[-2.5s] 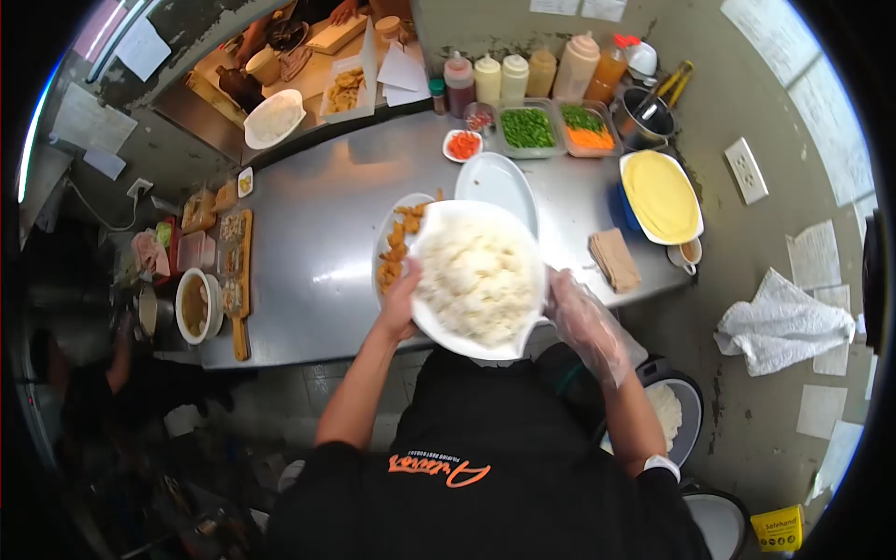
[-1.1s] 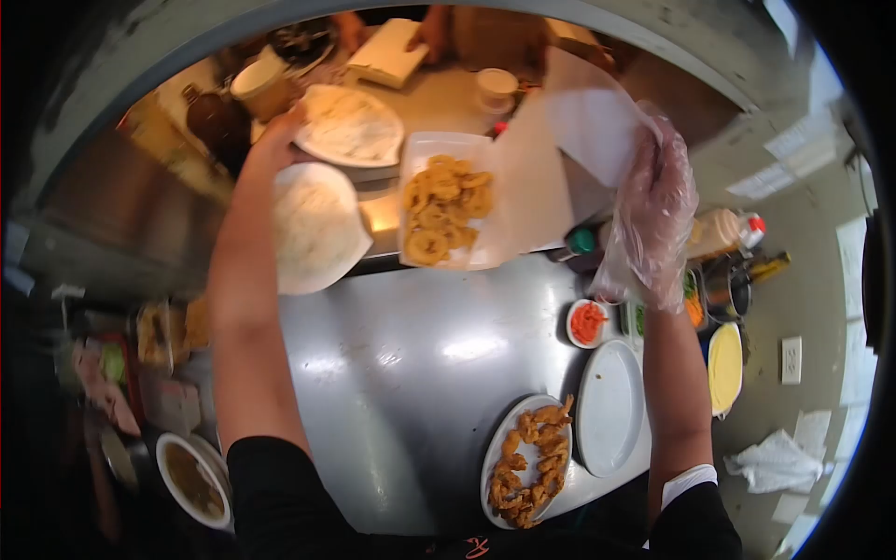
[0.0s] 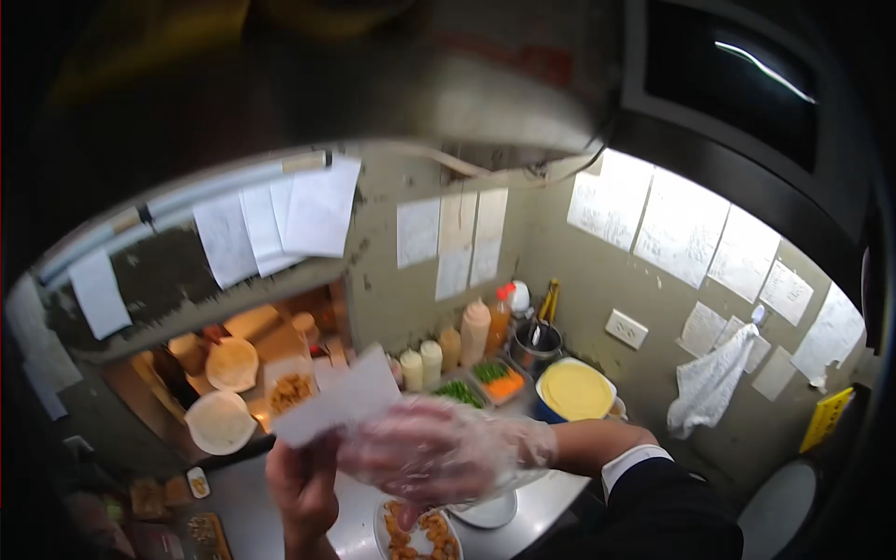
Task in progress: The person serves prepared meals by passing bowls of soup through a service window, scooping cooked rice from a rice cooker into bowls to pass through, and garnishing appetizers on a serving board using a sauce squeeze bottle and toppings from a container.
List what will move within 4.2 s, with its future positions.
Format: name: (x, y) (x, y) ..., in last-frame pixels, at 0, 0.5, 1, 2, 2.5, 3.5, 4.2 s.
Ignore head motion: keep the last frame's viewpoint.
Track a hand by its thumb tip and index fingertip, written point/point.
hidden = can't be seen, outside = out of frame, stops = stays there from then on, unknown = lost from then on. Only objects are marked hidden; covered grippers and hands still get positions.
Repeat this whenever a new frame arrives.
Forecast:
white paper order ticket: (337, 400) (320, 210) stops
oval plate of fried shrimp: (419, 535) (419, 535) (419, 535) (442, 525) (476, 492) stops
empty white oval plate: (484, 505) (484, 505) (484, 505) (507, 473) (540, 458) hidden (523, 479)
left hand: (331, 447)/(316, 413) outside (537, 357)/(548, 279) (430, 555)/(407, 537) (395, 527)/(390, 515) unknown
right hand: (400, 503)/(369, 474) outside (525, 150)/(517, 140) (533, 458)/(542, 456) (521, 462)/(527, 454) outside/(379, 552) (481, 492)/(487, 492)

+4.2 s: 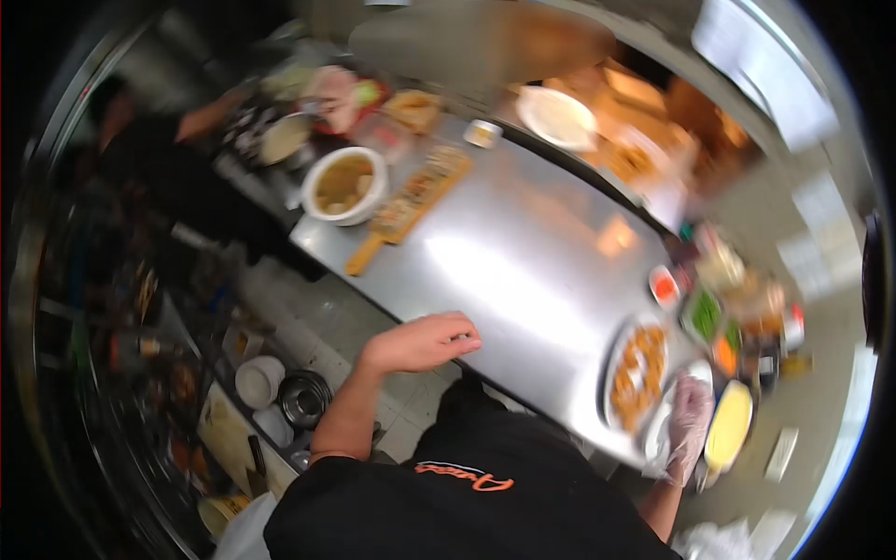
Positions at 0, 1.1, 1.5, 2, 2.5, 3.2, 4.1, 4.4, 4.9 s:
rice cooker lid: hidden outside (643, 482) stops
left hand: (475, 345)/(469, 349) (540, 508)/(533, 501) (522, 477)/(513, 470) (441, 260)/(460, 253) (265, 58)/(290, 16) (328, 13)/outside outside outside outside
right hand: (679, 382)/(676, 387) outside unknown

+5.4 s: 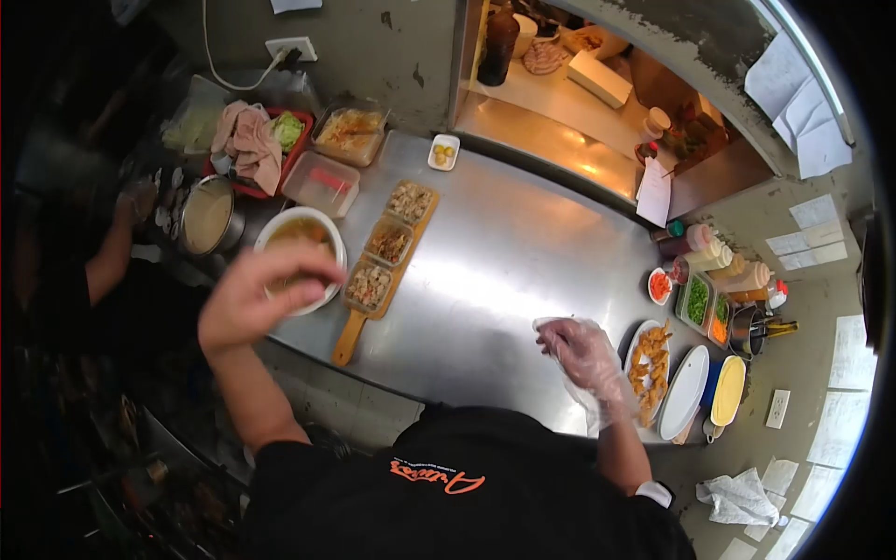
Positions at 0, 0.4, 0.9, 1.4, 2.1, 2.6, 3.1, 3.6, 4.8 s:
wooden serving board with three appetizer dishes: (389, 246) (388, 254) (395, 259) (389, 265) stops
left hand: (321, 293)/(336, 278) (369, 342)/(348, 321) (360, 373)/(343, 364) (392, 461)/(391, 461) (384, 246)/(385, 238) (341, 271)/(344, 264) (362, 432)/(359, 436) (360, 409)/(363, 407) (220, 263)/(216, 258)
right hand: (550, 335)/(543, 334) (453, 326)/(445, 318) (697, 301)/(697, 296) (706, 290)/(705, 288) (398, 246)/(387, 242) (399, 235)/(394, 233) (700, 291)/(703, 282) (316, 216)/(313, 213) (159, 191)/(158, 187)

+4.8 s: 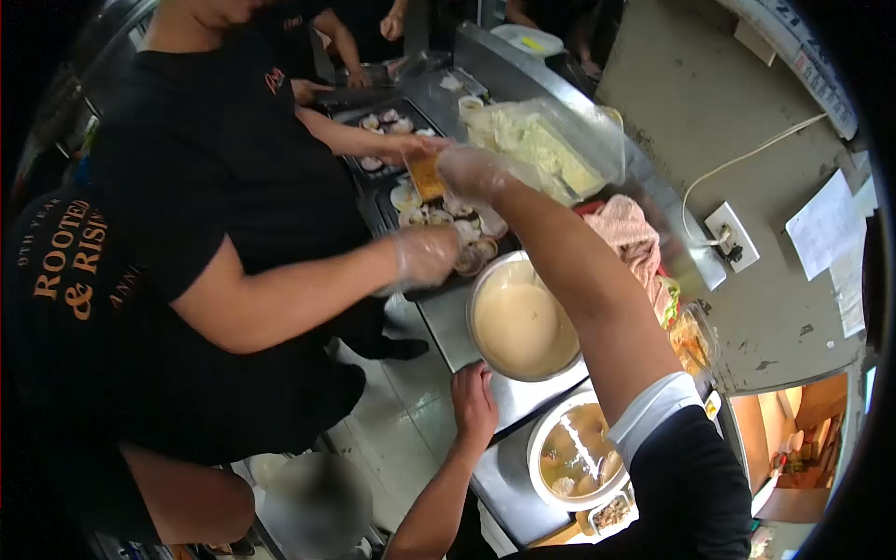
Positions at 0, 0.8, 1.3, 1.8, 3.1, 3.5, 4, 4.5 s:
wooden serving board with three appetizer dishes: (616, 515) (616, 515) (616, 515) (638, 492) (636, 484) stops
white sauce squeeze bottle: hidden hidden hidden hidden (708, 554) hidden (719, 508) (692, 465)

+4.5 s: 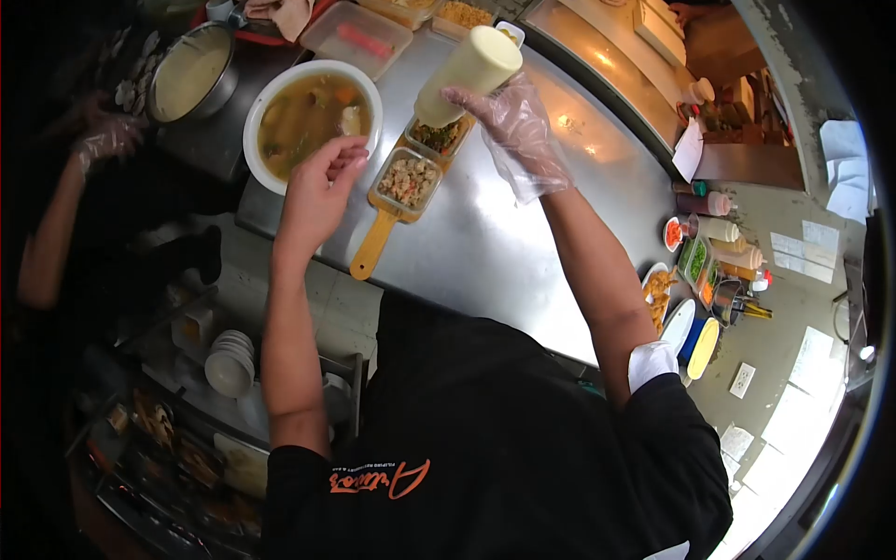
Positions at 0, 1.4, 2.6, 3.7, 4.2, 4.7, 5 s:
white sauce squeeze bottle: (469, 76) (481, 83) (718, 227) stops
spice shaker with green cap: (692, 189) (692, 189) (692, 189) (695, 186) (633, 235) (562, 229) (452, 177)
left hand: (365, 160)/(366, 139) (358, 106)/(367, 90) (625, 305)/(619, 292) (635, 294)/(631, 288) (641, 246)/(645, 230) (534, 207)/(542, 193) (408, 168)/(422, 148)
right hand: (445, 94)/(469, 66) (460, 97)/(481, 71) (742, 236)/(730, 226) (691, 189)/(702, 185) (623, 239)/(629, 222) (562, 249)/(561, 215) (475, 190)/(456, 170)

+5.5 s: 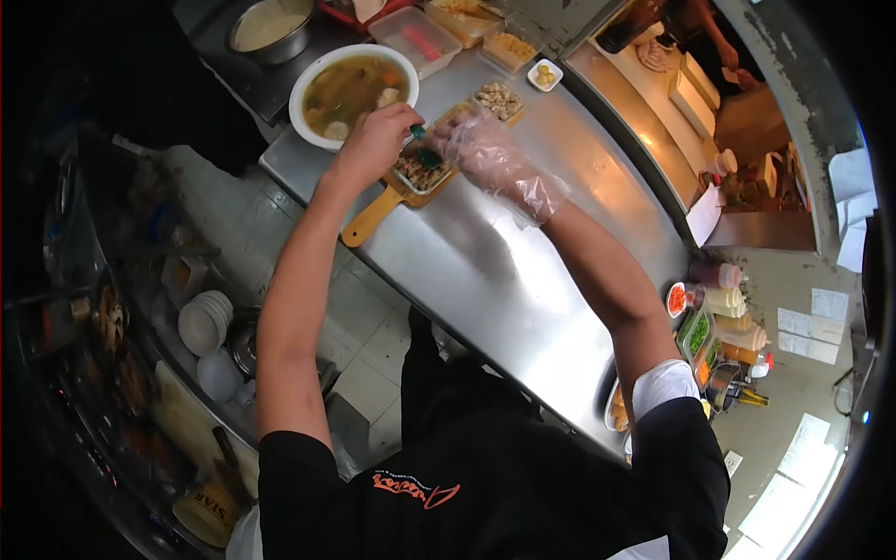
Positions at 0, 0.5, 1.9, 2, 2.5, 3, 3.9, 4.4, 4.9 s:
spice shaker with green cap: (434, 150) (671, 250) hidden hidden hidden (696, 257) stops
small clear container of tan topping: hidden hidden hidden hidden (663, 545) (598, 367) (462, 95) (494, 121) (725, 371)
red plastic container lid: hidden hidden hidden hidden (662, 521) (675, 369) (562, 84) (577, 87) (705, 363)
left hand: (410, 129)/(422, 119) (601, 336)/(616, 324) unknown
right hand: (451, 156)/(434, 140) (657, 255)/(672, 242) unknown

